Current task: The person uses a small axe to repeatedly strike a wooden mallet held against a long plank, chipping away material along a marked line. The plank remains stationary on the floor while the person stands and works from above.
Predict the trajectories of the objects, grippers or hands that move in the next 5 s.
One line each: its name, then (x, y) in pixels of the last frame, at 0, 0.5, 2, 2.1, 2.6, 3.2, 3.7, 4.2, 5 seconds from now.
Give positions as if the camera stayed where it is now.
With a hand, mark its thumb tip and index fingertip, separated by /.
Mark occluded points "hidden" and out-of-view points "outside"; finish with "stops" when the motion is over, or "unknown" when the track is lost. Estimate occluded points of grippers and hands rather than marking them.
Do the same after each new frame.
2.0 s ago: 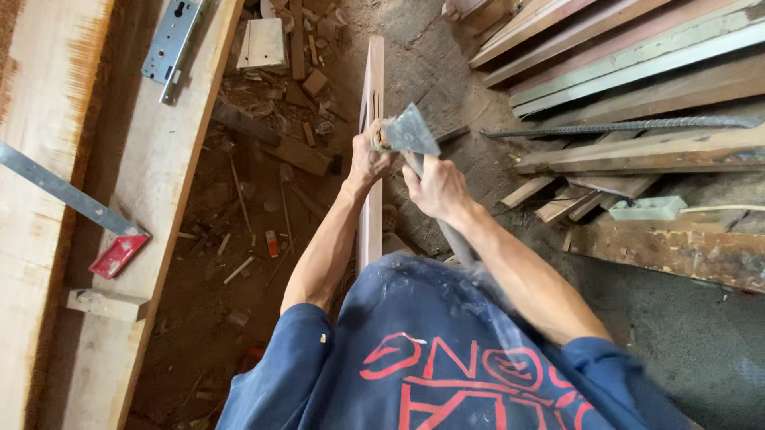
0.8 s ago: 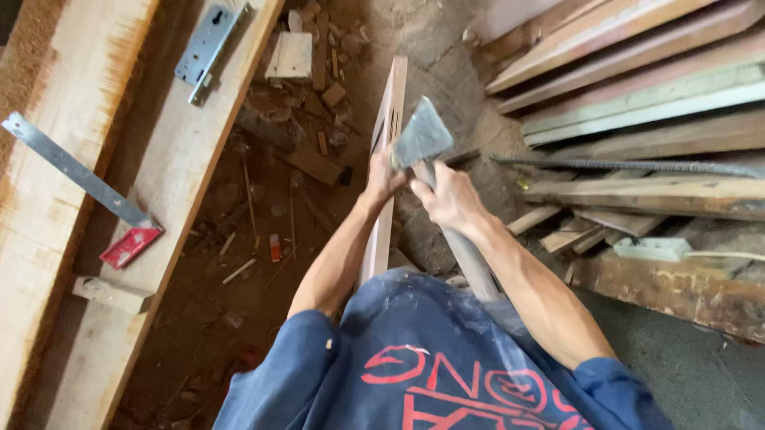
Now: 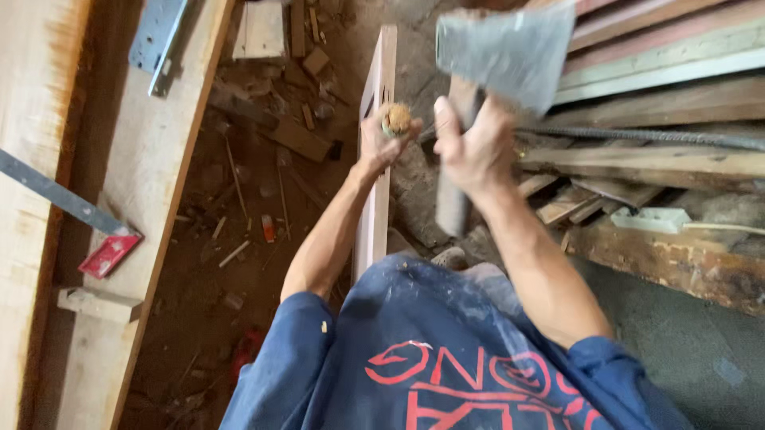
small axe with wooden handle: (475, 90) (466, 115) (468, 158) (471, 164) (424, 189) (420, 208) (498, 152) (438, 170) (469, 165)
chisel with battered wooden handle: (393, 123) (400, 107) (386, 96) (392, 116) (385, 151) (388, 169) (398, 150) (394, 108) (406, 69)
left hand: (418, 126)/(404, 116) (418, 102)/(412, 101) (414, 93)/(406, 90) (416, 117)/(408, 110) (400, 155)/(402, 142) (399, 168)/(404, 147) (411, 166)/(409, 149) (416, 112)/(408, 108) (436, 67)/(425, 59)
right hand: (441, 104)/(451, 116) (445, 131)/(450, 135) (446, 176)/(454, 176) (446, 183)/(456, 181) (410, 209)/(428, 193) (409, 221)/(423, 210) (421, 169)/(429, 161) (427, 193)/(432, 179) (453, 181)/(457, 176)

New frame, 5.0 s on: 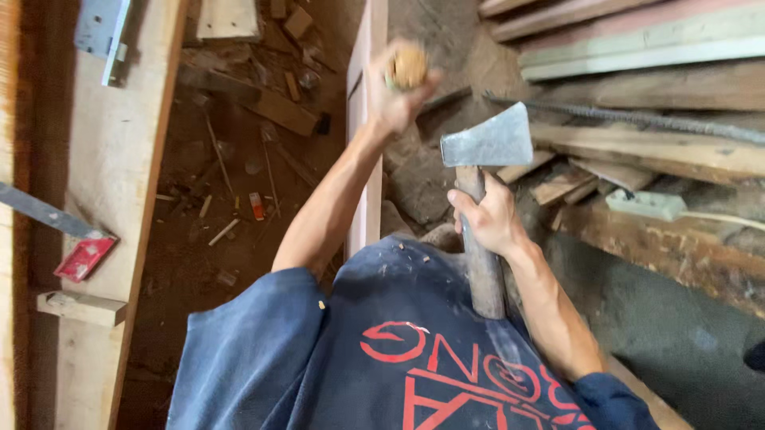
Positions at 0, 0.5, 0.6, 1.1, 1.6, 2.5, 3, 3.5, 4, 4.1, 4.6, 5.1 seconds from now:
small axe with wooden handle: (471, 174) (471, 195) (479, 212) (469, 192) (457, 151) (473, 159) (470, 160) (490, 150) (423, 141) (413, 149) (424, 144) (509, 63)
chisel with battered wooden handle: (404, 70) (378, 139) (386, 173) (379, 131) (385, 120) (406, 79) (389, 28) (391, 95) (384, 119) (381, 116) (391, 122) (388, 101)
left hand: (438, 69)/(426, 59) (406, 132)/(393, 131) (413, 159)/(403, 159) (400, 134)/(392, 123) (401, 128)/(395, 117) (425, 66)/(416, 61) (420, 28)/(409, 29) (420, 90)/(407, 92) (410, 117)/(402, 106) (405, 113)/(401, 97) (416, 137)/(405, 122) (405, 95)/(395, 85)
right hand: (453, 193)/(458, 185) (451, 218)/(460, 197) (455, 227)/(466, 208) (453, 219)/(467, 222) (443, 173)/(460, 180) (451, 168)/(453, 166) (451, 174)/(458, 177) (459, 170)/(469, 147) (410, 158)/(426, 160) (399, 170)/(419, 158) (405, 162)/(423, 152) (437, 76)/(448, 93)

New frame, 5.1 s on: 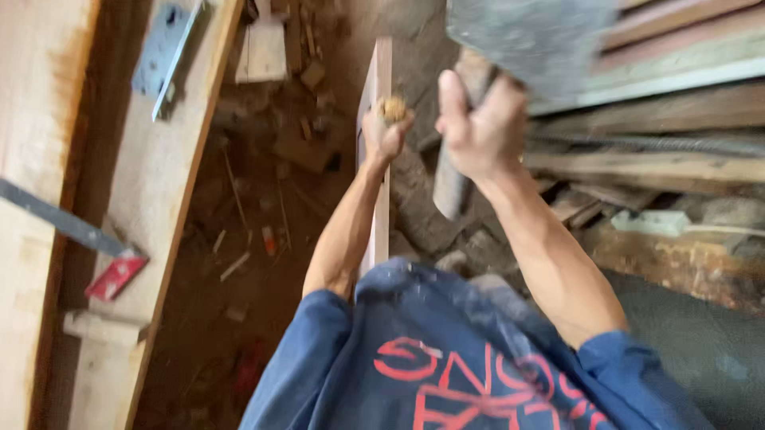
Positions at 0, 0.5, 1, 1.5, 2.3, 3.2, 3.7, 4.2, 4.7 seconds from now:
small axe with wooden handle: (496, 60) (444, 130) (452, 162) (466, 164) (463, 186) (518, 147) (442, 178) (431, 179) (465, 184)
chisel with battered wooden handle: (391, 113) (394, 112) (390, 95) (397, 83) (375, 101) (389, 139) (389, 141) (390, 148) (405, 119)
left hand: (406, 107)/(397, 99) (409, 122)/(405, 117) (406, 96)/(401, 89) (405, 77)/(397, 65) (399, 99)/(394, 100) (418, 151)/(410, 143) (404, 141)/(400, 129) (413, 153)/(408, 138) (430, 125)/(417, 122)
right hand: (434, 74)/(444, 90) (430, 153)/(436, 155) (434, 171)/(440, 175) (449, 181)/(456, 184) (444, 204)/(452, 204) (488, 186)/(494, 178) (436, 203)/(445, 186) (421, 190)/(430, 195) (450, 198)/(457, 201)

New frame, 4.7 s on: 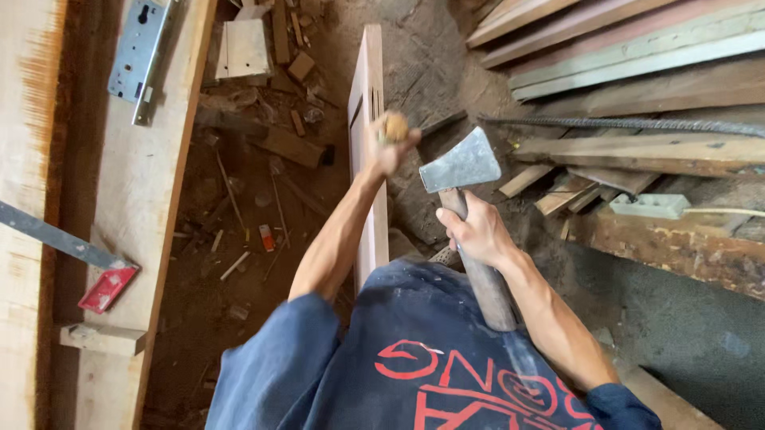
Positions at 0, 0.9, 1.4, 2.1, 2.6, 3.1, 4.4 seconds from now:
small axe with wooden handle: (454, 197) (462, 213) (414, 227) (510, 164) (480, 152) (419, 212) (495, 116)
chisel with battered wooden handle: (392, 129) (370, 152) (376, 185) (376, 172) (382, 163) (381, 194) (385, 118)
left hand: (417, 134)/(405, 132) (398, 145)/(386, 145) (403, 186)/(394, 171) (400, 170)/(383, 162) (401, 168)/(394, 162) (395, 181)/(393, 168) (403, 119)/(391, 107)
right hand: (439, 213)/(447, 214) (447, 229)/(455, 218) (407, 238)/(425, 244) (458, 190)/(459, 196) (449, 185)/(458, 173) (409, 224)/(422, 214) (460, 134)/(469, 129)

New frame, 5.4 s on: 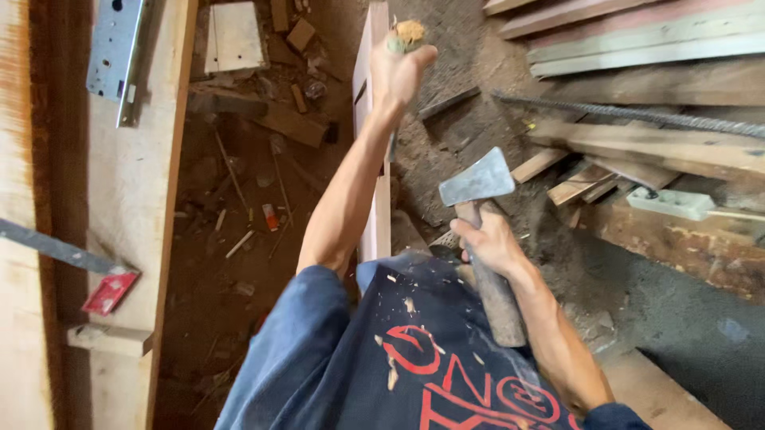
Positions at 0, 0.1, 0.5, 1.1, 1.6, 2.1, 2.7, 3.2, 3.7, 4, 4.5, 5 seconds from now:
small axe with wooden handle: (470, 210) (473, 210) (477, 228) (421, 241) (426, 245) (762, 382) (439, 238) (472, 236) (490, 260) (416, 209) (409, 181) (457, 166)
chisel with battered wooden handle: (403, 45) (395, 61) (371, 147) (382, 183) (382, 201) (399, 172) (389, 133) (390, 128) (373, 178) (380, 173) (372, 145) (379, 147)
left hand: (424, 51)/(418, 35) (418, 72)/(409, 61) (395, 147)/(384, 137) (403, 184)/(396, 173) (403, 206)/(400, 194) (416, 175)/(407, 159) (410, 146)/(401, 139) (425, 129)/(406, 123) (401, 169)/(391, 164) (396, 166)/(399, 153) (390, 155)/(394, 143) (402, 158)/(388, 141)
right hand: (453, 220)/(461, 230) (457, 223)/(465, 231) (454, 243)/(463, 242) (406, 261)/(422, 259) (412, 245)/(431, 224) (716, 360)/(681, 316) (428, 260)/(437, 250) (454, 252)/(460, 248) (462, 277)/(473, 248) (402, 225)/(421, 212) (398, 197)/(418, 169) (421, 173)/(415, 185)

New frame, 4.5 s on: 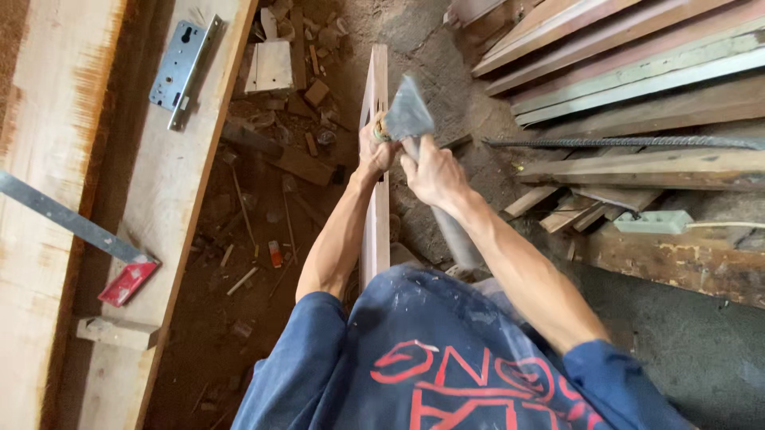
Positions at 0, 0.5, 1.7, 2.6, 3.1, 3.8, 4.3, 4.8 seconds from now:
small axe with wooden handle: (414, 141) (452, 102) (464, 164) (481, 106) (468, 157) (493, 182) (451, 173) (448, 184)
chisel with battered wooden handle: (381, 128) (387, 130) (388, 103) (407, 76) (389, 117) (383, 161) (403, 154) (403, 161)
left hand: (396, 135)/(400, 126) (407, 138)/(395, 125) (405, 108)/(399, 105) (428, 83)/(433, 88) (414, 119)/(406, 114) (406, 160)/(398, 152) (421, 167)/(414, 155) (427, 164)/(420, 149)
right hand: (405, 153)/(421, 133) (423, 109)/(419, 124) (448, 180)/(453, 187) (460, 113)/(466, 104) (448, 173)/(454, 164) (471, 200)/(482, 194) (438, 196)/(454, 192) (440, 205)/(450, 201)

